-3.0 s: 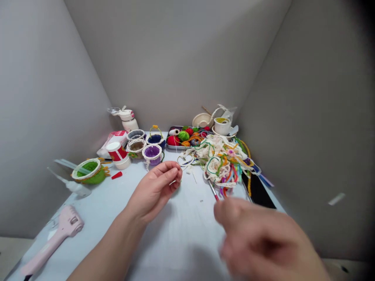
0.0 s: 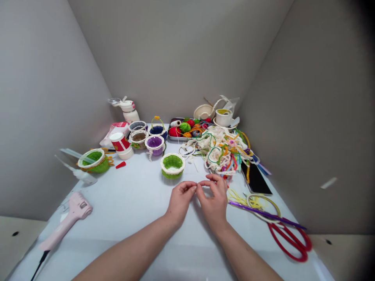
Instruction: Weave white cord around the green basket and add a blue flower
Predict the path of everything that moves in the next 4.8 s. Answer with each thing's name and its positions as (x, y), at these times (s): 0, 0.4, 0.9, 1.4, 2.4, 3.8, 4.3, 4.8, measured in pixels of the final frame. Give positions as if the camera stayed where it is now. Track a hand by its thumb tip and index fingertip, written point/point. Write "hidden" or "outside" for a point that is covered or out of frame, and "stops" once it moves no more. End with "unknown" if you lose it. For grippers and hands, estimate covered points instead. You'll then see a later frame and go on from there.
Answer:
left hand: (197, 187)/(197, 186) (197, 187)/(198, 186) (197, 187)/(197, 185) (197, 187)/(198, 186) (197, 188)/(198, 187) (191, 183)/(191, 183) stops

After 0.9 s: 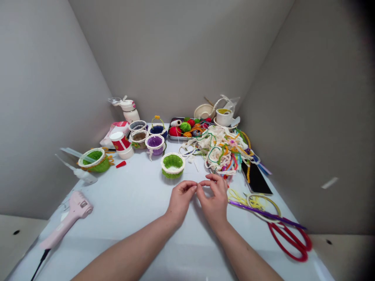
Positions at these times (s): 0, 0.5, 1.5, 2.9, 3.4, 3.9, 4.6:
left hand: (197, 187)/(198, 185) (197, 187)/(198, 186) (197, 188)/(199, 187) (191, 182)/(191, 183) (190, 182)/(191, 183) (191, 183)/(191, 182) (197, 187)/(197, 186)

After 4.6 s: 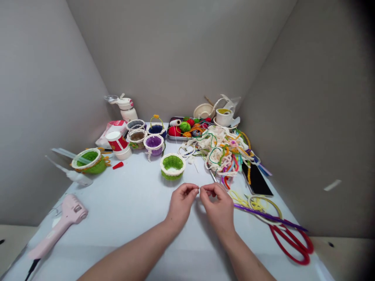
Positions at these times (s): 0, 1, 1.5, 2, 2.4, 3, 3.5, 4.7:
left hand: (198, 190)/(198, 189) (198, 190)/(199, 189) (198, 190)/(199, 189) (198, 191)/(199, 190) (198, 191)/(199, 190) (199, 191)/(200, 190) (198, 191)/(200, 191) (199, 195)/(204, 196)
right hand: (204, 189)/(203, 193) (202, 189)/(203, 194) (202, 189)/(202, 194) (202, 189)/(202, 195) (202, 189)/(202, 194) (201, 189)/(201, 192) (203, 189)/(201, 190) (224, 181)/(225, 184)

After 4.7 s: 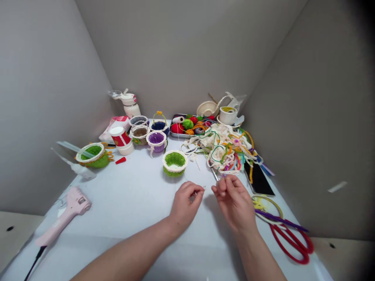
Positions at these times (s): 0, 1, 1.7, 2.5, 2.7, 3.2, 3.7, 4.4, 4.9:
white thread spool: (178, 120) (178, 120) (178, 120) (178, 120) (178, 120) (179, 119) (177, 117) (185, 121) (192, 123)
sewing needle: (203, 188) (198, 195) (190, 194) (190, 157) (183, 136) hidden hidden (196, 111) (241, 84)
left hand: (201, 192)/(205, 193) (190, 196)/(195, 200) (184, 192)/(190, 197) (183, 161)/(188, 163) (177, 138)/(181, 139) (176, 119)/(179, 122) (176, 117)/(178, 114) (186, 118)/(184, 115) (185, 106)/(185, 103)
right hand: (226, 179)/(227, 182) outside (194, 173)/(189, 176) (200, 196)/(208, 210) (216, 219)/(228, 236) (219, 182)/(211, 182) (181, 116)/(179, 119) (197, 98)/(202, 101) (246, 63)/(253, 65)

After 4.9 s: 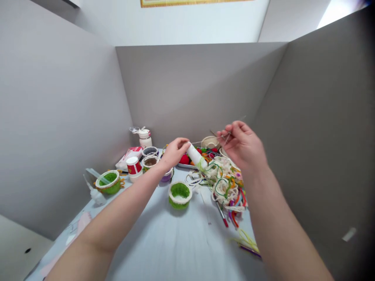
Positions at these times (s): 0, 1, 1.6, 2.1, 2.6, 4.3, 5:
white thread spool: (196, 156) (198, 239) (179, 226) (174, 221) (193, 247) (187, 250) (186, 249)
green yarn strand: (203, 166) (210, 249) (199, 237) (195, 233) (192, 234) (113, 229) (123, 245)
left hand: (190, 144)/(190, 141) (193, 216)/(189, 220) (165, 229)/(162, 226) (158, 238)/(161, 236) (178, 254)/(183, 252) (111, 173)/(114, 166) (117, 246)/(123, 247)

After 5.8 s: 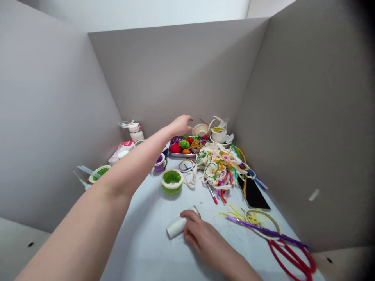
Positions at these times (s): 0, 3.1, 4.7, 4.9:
white thread spool: (180, 225) (166, 231) (162, 226) (162, 222)
left hand: (192, 130)/(194, 123) (171, 224)/(181, 221) (158, 246)/(173, 234) (160, 248)/(173, 231)
right hand: (190, 234)/(187, 240) (207, 210)/(203, 213) unknown

